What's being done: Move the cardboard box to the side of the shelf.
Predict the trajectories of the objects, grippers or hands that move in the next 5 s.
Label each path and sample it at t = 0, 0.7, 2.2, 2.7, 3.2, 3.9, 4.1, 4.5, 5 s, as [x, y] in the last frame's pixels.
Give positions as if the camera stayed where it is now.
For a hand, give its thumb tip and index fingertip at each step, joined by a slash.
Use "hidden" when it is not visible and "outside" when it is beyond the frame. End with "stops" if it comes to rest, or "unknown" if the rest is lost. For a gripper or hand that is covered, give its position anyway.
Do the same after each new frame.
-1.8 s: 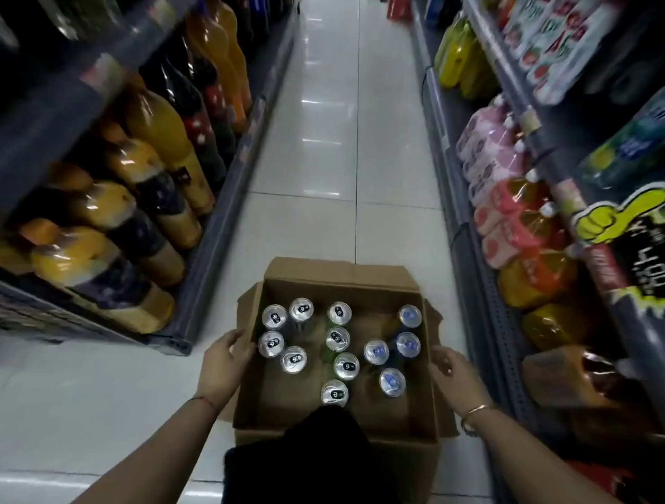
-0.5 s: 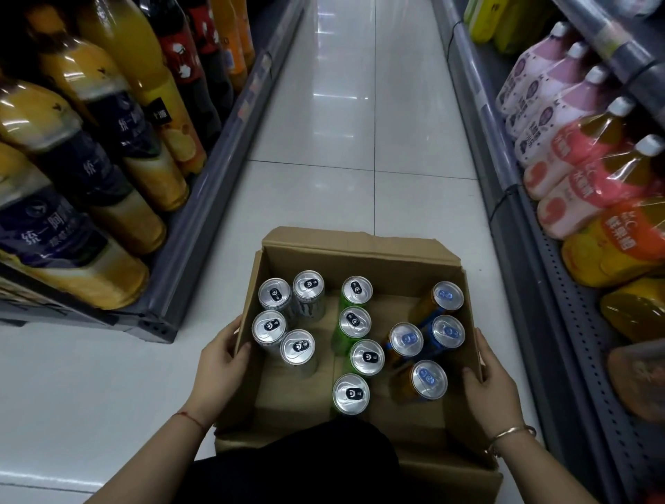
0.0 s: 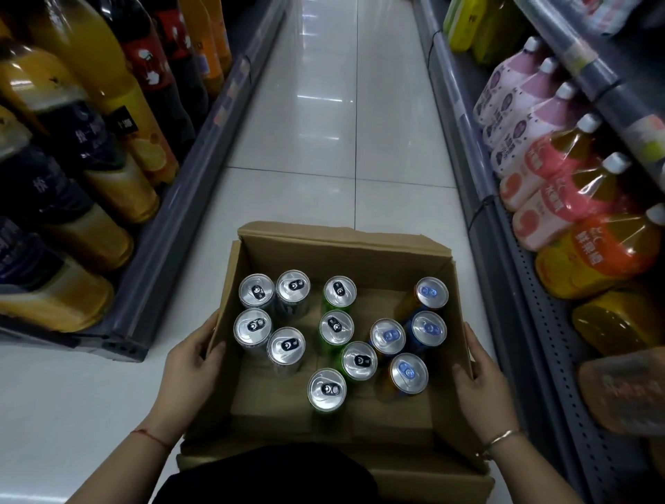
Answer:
open cardboard box: [338, 353] hidden outside outside outside outside outside outside outside
right hand: [455, 364]/[462, 318] outside outside outside outside [394, 13]/[396, 3] [393, 17]/[396, 3] [393, 18]/[396, 8] [391, 9]/[395, 5]

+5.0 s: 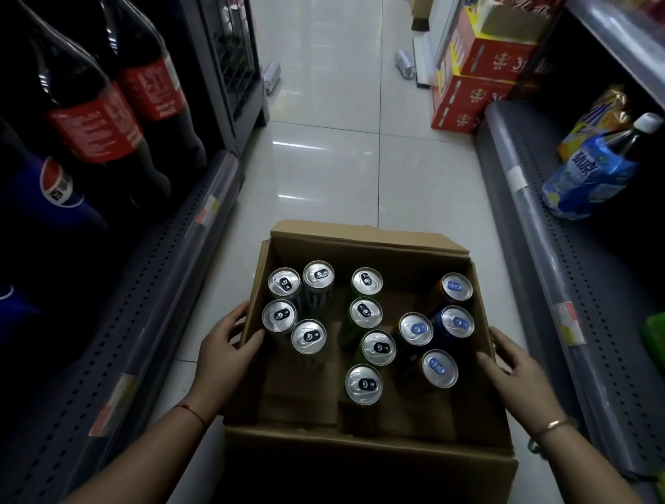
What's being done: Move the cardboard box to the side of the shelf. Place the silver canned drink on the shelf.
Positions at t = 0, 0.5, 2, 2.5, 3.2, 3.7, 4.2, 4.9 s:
left hand: [263, 332]/[253, 299] [286, 339]/[275, 297] unknown
right hand: [477, 354]/[484, 322] [307, 347]/[307, 307] unknown

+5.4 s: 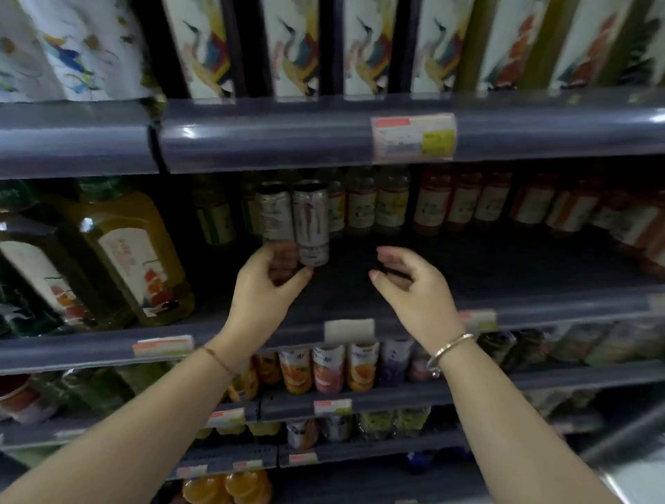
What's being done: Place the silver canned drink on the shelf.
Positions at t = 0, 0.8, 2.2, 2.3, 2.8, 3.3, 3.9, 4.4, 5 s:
silver Monster can: hidden outside outside outside outside [545, 407] [283, 263] [269, 255] [272, 252]
silver Monster can: outside outside outside outside outside [619, 433] [334, 252] [309, 249] [312, 248]
left hand: [310, 268]/[297, 244] outside outside outside outside [589, 435]/[559, 365] [304, 255]/[281, 217] [280, 236]/[263, 215] [282, 274]/[259, 238]
right hand: [370, 274]/[373, 247] outside outside outside outside [613, 444]/[647, 398] [315, 245]/[338, 213] [290, 236]/[312, 211] [301, 273]/[323, 233]

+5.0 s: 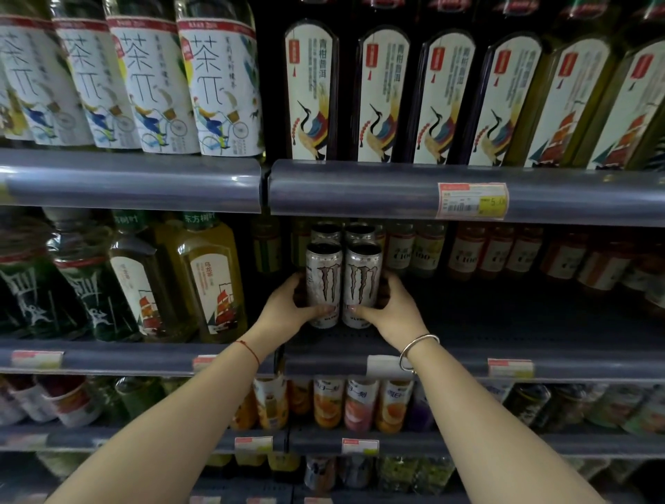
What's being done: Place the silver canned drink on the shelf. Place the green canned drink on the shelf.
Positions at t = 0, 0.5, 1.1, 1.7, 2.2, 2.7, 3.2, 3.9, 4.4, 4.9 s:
green Monster can: outside outside outside outside outside outside outside outside [601, 319] [454, 290]
green Monster can: outside outside outside outside outside outside outside outside [661, 339] [494, 291]
left hand: [335, 307]/[314, 272] [330, 310]/[311, 272] outside/[497, 496] outside outside outside outside outside [649, 322]/[600, 286] [474, 274]/[453, 259]
right hand: [352, 308]/[373, 273] [352, 310]/[376, 274] outside outside outside outside outside outside outside [496, 271]/[495, 249]

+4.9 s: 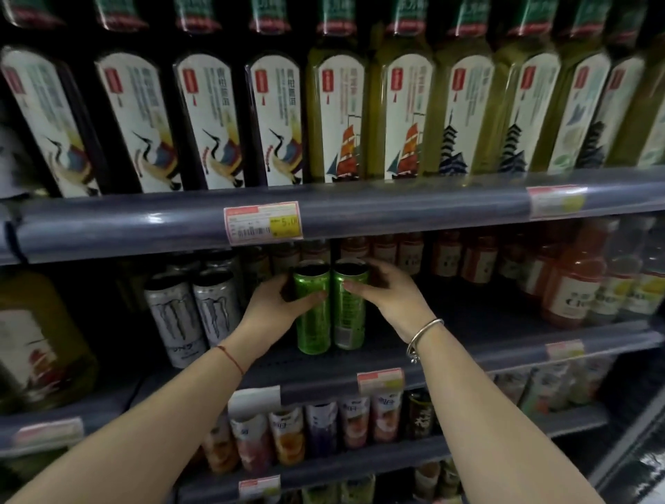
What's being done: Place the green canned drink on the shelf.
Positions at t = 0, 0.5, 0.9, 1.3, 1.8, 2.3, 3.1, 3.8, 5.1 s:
green Monster can: [313, 309] [312, 307] [302, 292] [293, 282] [293, 268] stops
green Monster can: [350, 304] [350, 302] [338, 289] [326, 278] [326, 264] stops
green Monster can: outside outside outside outside outside outside outside outside [503, 479]
left hand: [325, 290]/[312, 276] [330, 339]/[299, 302] [317, 320]/[292, 292] [307, 306]/[286, 282] [316, 315]/[290, 287] outside/[498, 496] outside outside outside/[498, 431]
right hand: [341, 285]/[349, 261] [341, 341]/[358, 292] [327, 318]/[343, 281] [314, 308]/[328, 274] [344, 323]/[353, 293] outside outside outside outside/[569, 441]

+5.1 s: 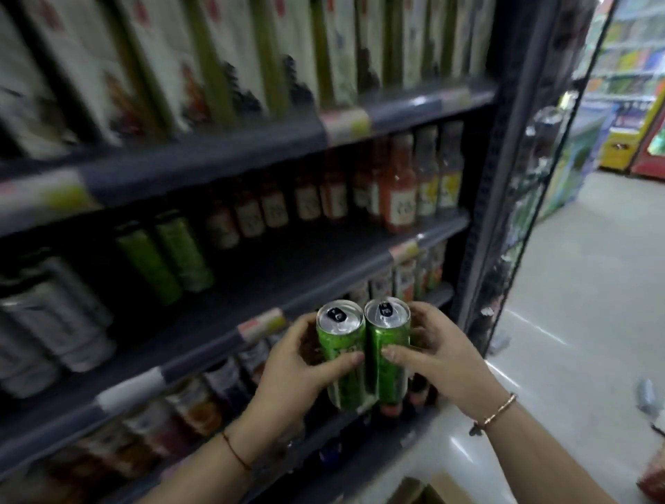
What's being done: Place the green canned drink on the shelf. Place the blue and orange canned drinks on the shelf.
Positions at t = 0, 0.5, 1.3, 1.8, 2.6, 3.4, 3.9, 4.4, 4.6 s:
green Monster can: [343, 353] [154, 271] [149, 289] [149, 287] [158, 288] hidden hidden hidden hidden
green Monster can: [388, 349] [206, 253] [192, 271] [193, 272] [201, 276] hidden hidden hidden hidden
left hand: [363, 366]/[341, 323] [187, 260]/[164, 240] [179, 300]/[133, 274] [175, 301]/[144, 282] [297, 371]/[296, 352] outside outside outside outside
right hand: [381, 357]/[389, 310] [203, 250]/[212, 220] [191, 295]/[208, 254] [193, 296]/[208, 260] [342, 371]/[337, 353] outside outside outside outside

